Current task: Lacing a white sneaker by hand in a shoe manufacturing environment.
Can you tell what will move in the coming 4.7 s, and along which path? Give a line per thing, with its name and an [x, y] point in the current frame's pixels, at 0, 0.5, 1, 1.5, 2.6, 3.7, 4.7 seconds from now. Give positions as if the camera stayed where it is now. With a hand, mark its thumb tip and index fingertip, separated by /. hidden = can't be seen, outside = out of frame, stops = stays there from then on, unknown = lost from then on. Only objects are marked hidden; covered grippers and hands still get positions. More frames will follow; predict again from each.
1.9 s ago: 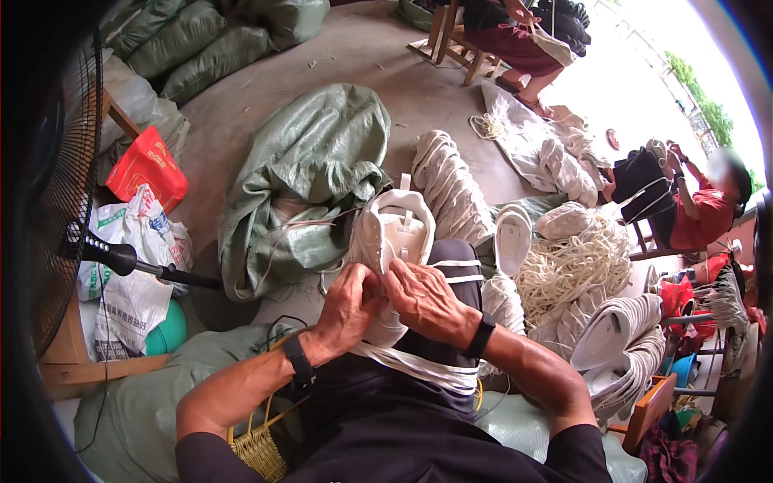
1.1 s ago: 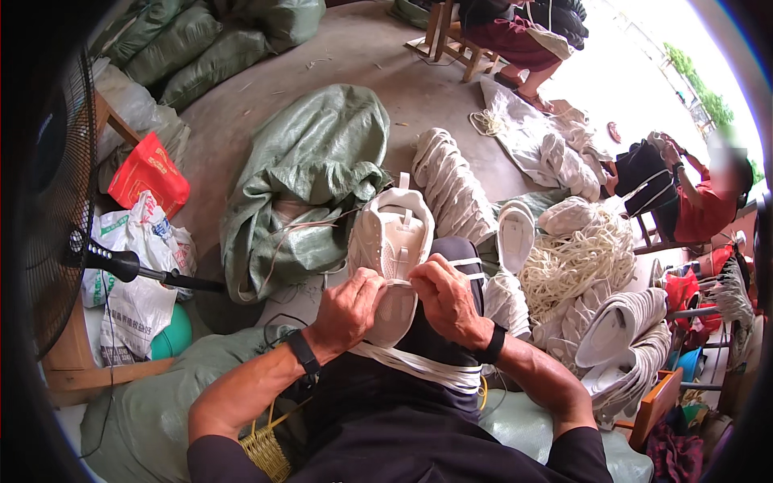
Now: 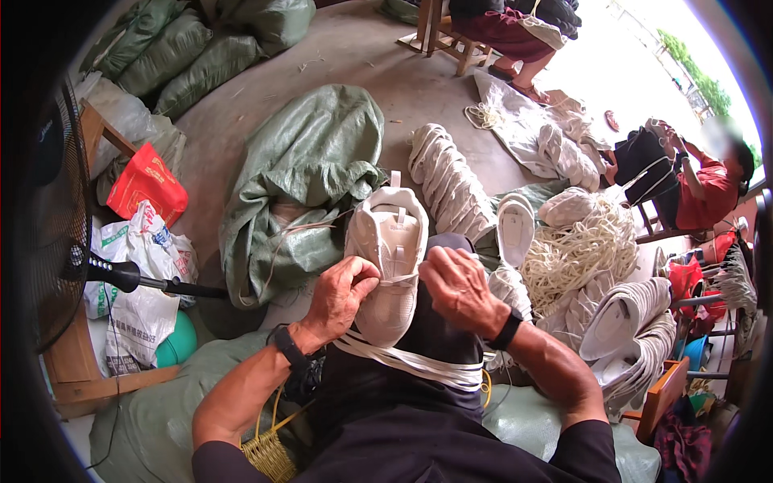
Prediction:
flat white shoelace: [394, 280] [402, 277] [437, 269] [407, 277] [396, 279] [378, 284] [387, 279]
left hand: [375, 283]/[372, 276] [382, 288]/[376, 276] [423, 270]/[415, 265] [356, 220]/[357, 232] [146, 250]/[146, 250] [90, 342]/[92, 335] [335, 264]/[340, 280]
right hand: [429, 287]/[428, 275] [479, 257]/[480, 257] [524, 255]/[522, 246] [531, 253]/[527, 247] [669, 266]/[665, 257] [426, 284]/[427, 283] [415, 287]/[424, 290]

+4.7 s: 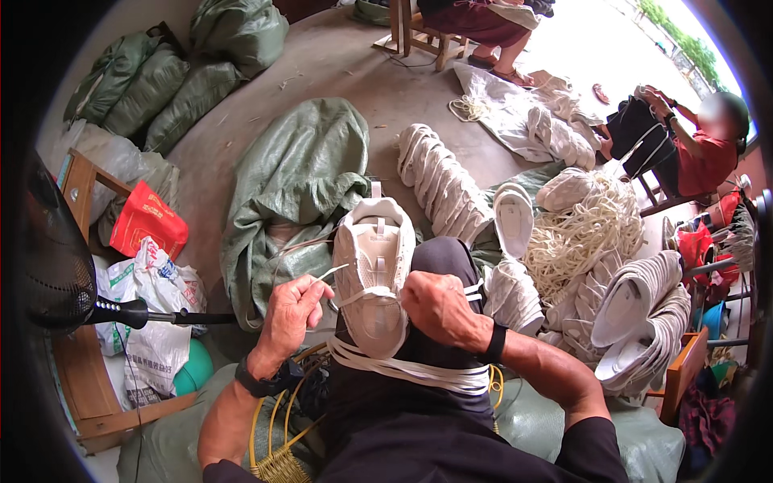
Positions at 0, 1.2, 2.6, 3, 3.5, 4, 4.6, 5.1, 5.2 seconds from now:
flat white shoelace: [376, 291] [377, 291] [391, 294] [389, 296] [371, 296] [376, 293] [406, 283] [398, 288] [398, 288]
left hand: [322, 282]/[330, 297] [349, 288]/[348, 294] [379, 281]/[373, 280] [386, 266]/[381, 265] [368, 241]/[365, 238] [363, 238]/[361, 242] [384, 280]/[373, 265] [369, 291]/[368, 284] [368, 290]/[369, 284]
right hand: [406, 295]/[416, 297] [412, 288]/[416, 289] [406, 286]/[415, 287] [379, 223]/[388, 223] [381, 283]/[376, 279] [456, 236]/[448, 229] [630, 207]/[632, 210] [606, 224]/[607, 228] [607, 229]/[609, 234]

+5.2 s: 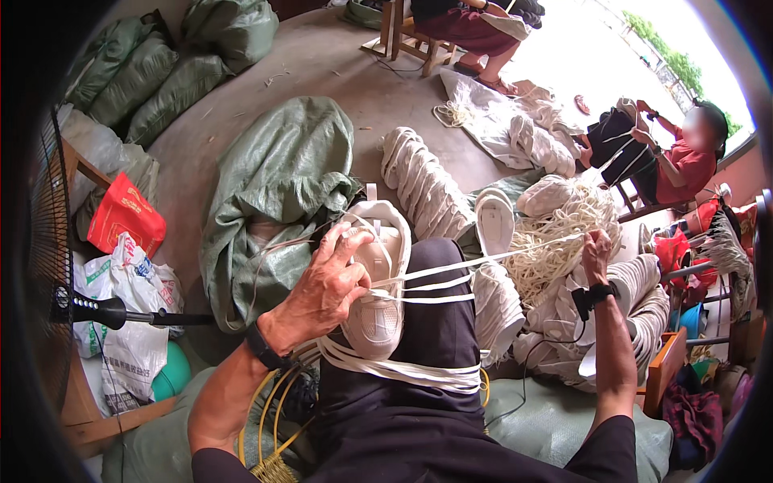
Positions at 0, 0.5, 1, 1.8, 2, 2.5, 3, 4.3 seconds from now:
left hand: [362, 290]/[363, 283] [356, 306]/[356, 300] [351, 298]/[342, 302] [349, 298]/[357, 292] [366, 299]/[363, 294] [369, 297]/[363, 294] [363, 287]/[351, 292] unknown
right hand: [589, 234]/[590, 238] [598, 250]/[599, 256] [532, 240]/[534, 238] [422, 285]/[424, 276] [429, 279]/[432, 276] [478, 251]/[481, 252] [409, 301]/[415, 296] [396, 285]/[404, 309]

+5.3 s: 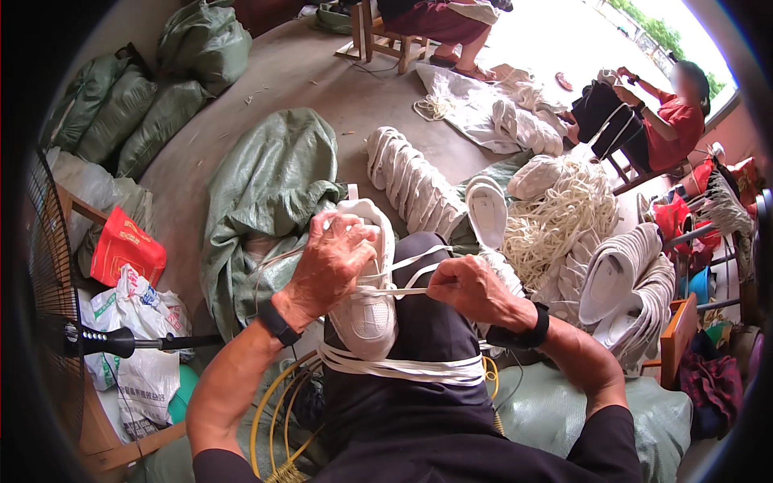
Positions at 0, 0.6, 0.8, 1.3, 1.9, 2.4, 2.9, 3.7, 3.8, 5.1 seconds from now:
flat white shoelace: [377, 290] [366, 281] [360, 289] [369, 281] [372, 281] [370, 277] [366, 277] [364, 278] [362, 279] [353, 277]
left hand: [362, 260]/[369, 255] [129, 237]/[128, 234] [109, 254]/[108, 255] [303, 253]/[301, 234] [353, 279]/[355, 264] [342, 277]/[340, 262] [316, 270]/[333, 283] [196, 268]/[201, 268] [184, 272]/[188, 272] [121, 371]/[122, 368]
right hand: [433, 290]/[437, 287] [408, 301]/[403, 291] [407, 293]/[401, 262] [400, 282]/[391, 256] [398, 268]/[400, 262] [539, 224]/[529, 215] [616, 225]/[608, 214] [635, 218]/[632, 209] [638, 218]/[635, 209] [403, 276]/[399, 272]

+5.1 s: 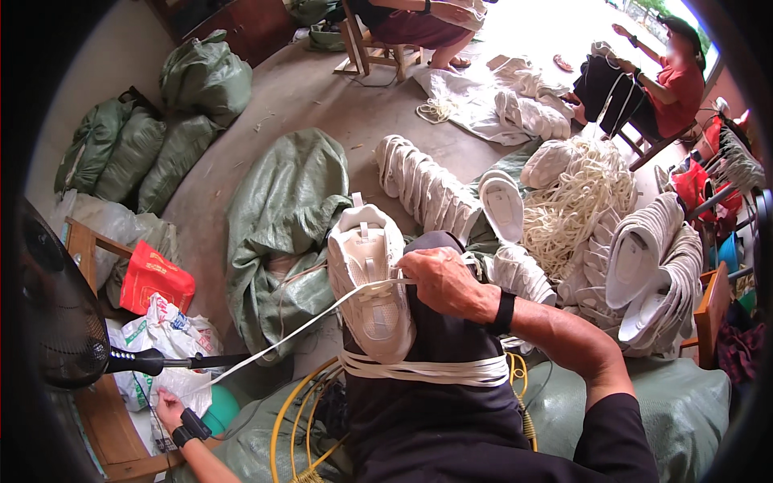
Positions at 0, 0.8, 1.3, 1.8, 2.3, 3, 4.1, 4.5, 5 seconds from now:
flat white shoelace: [376, 284] [380, 284] [377, 285] [376, 284] [376, 285] [385, 290] [385, 285] [401, 281] [406, 281]
left hand: [158, 386]/[158, 384] [301, 283]/[310, 284] [344, 286]/[346, 293] [351, 282]/[352, 290] [354, 268]/[349, 251] [377, 267]/[370, 267] [355, 234]/[358, 241] [363, 237]/[365, 240] [365, 232]/[367, 238]
right hand: [416, 276]/[412, 272] [416, 272]/[406, 253] [404, 269]/[399, 252] [409, 269]/[401, 247] [411, 274]/[398, 260] [384, 238]/[389, 240] [524, 176]/[524, 173] [610, 158]/[615, 160] [635, 174]/[637, 174]

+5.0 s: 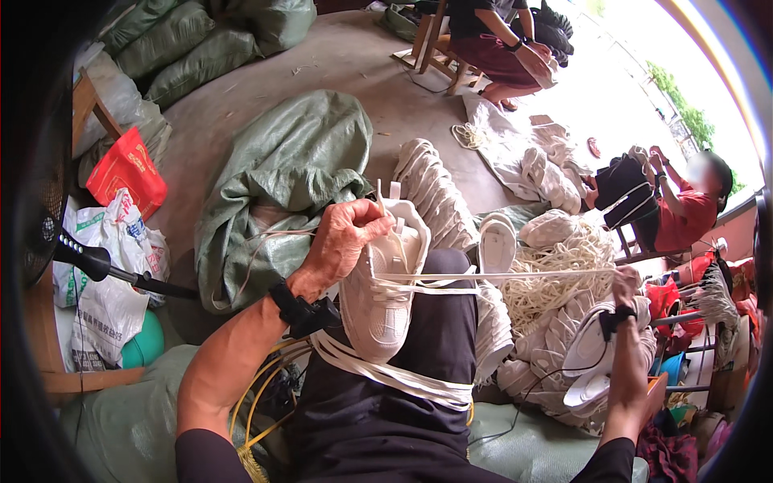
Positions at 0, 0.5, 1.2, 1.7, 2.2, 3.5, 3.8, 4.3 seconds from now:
white sneaker: [382, 280] [379, 281] [373, 279] [365, 283] [378, 276] [379, 275] [375, 275] [381, 275]
flat white shoelace: [389, 283] [377, 285] [380, 280] [368, 288] [385, 276] stops
left hand: [392, 222]/[388, 228] [385, 215]/[384, 224] [158, 187]/[159, 192] [102, 171]/[105, 180] [234, 178]/[229, 162] [252, 212]/[249, 241] [172, 201]/[179, 195] [122, 238]/[127, 227]
right hand: [617, 264]/[619, 265] [389, 296]/[392, 287] [443, 298]/[440, 285] [426, 289]/[430, 284] [512, 272]/[512, 272] [581, 262]/[579, 256] [593, 255]/[593, 250] [613, 271]/[614, 265]

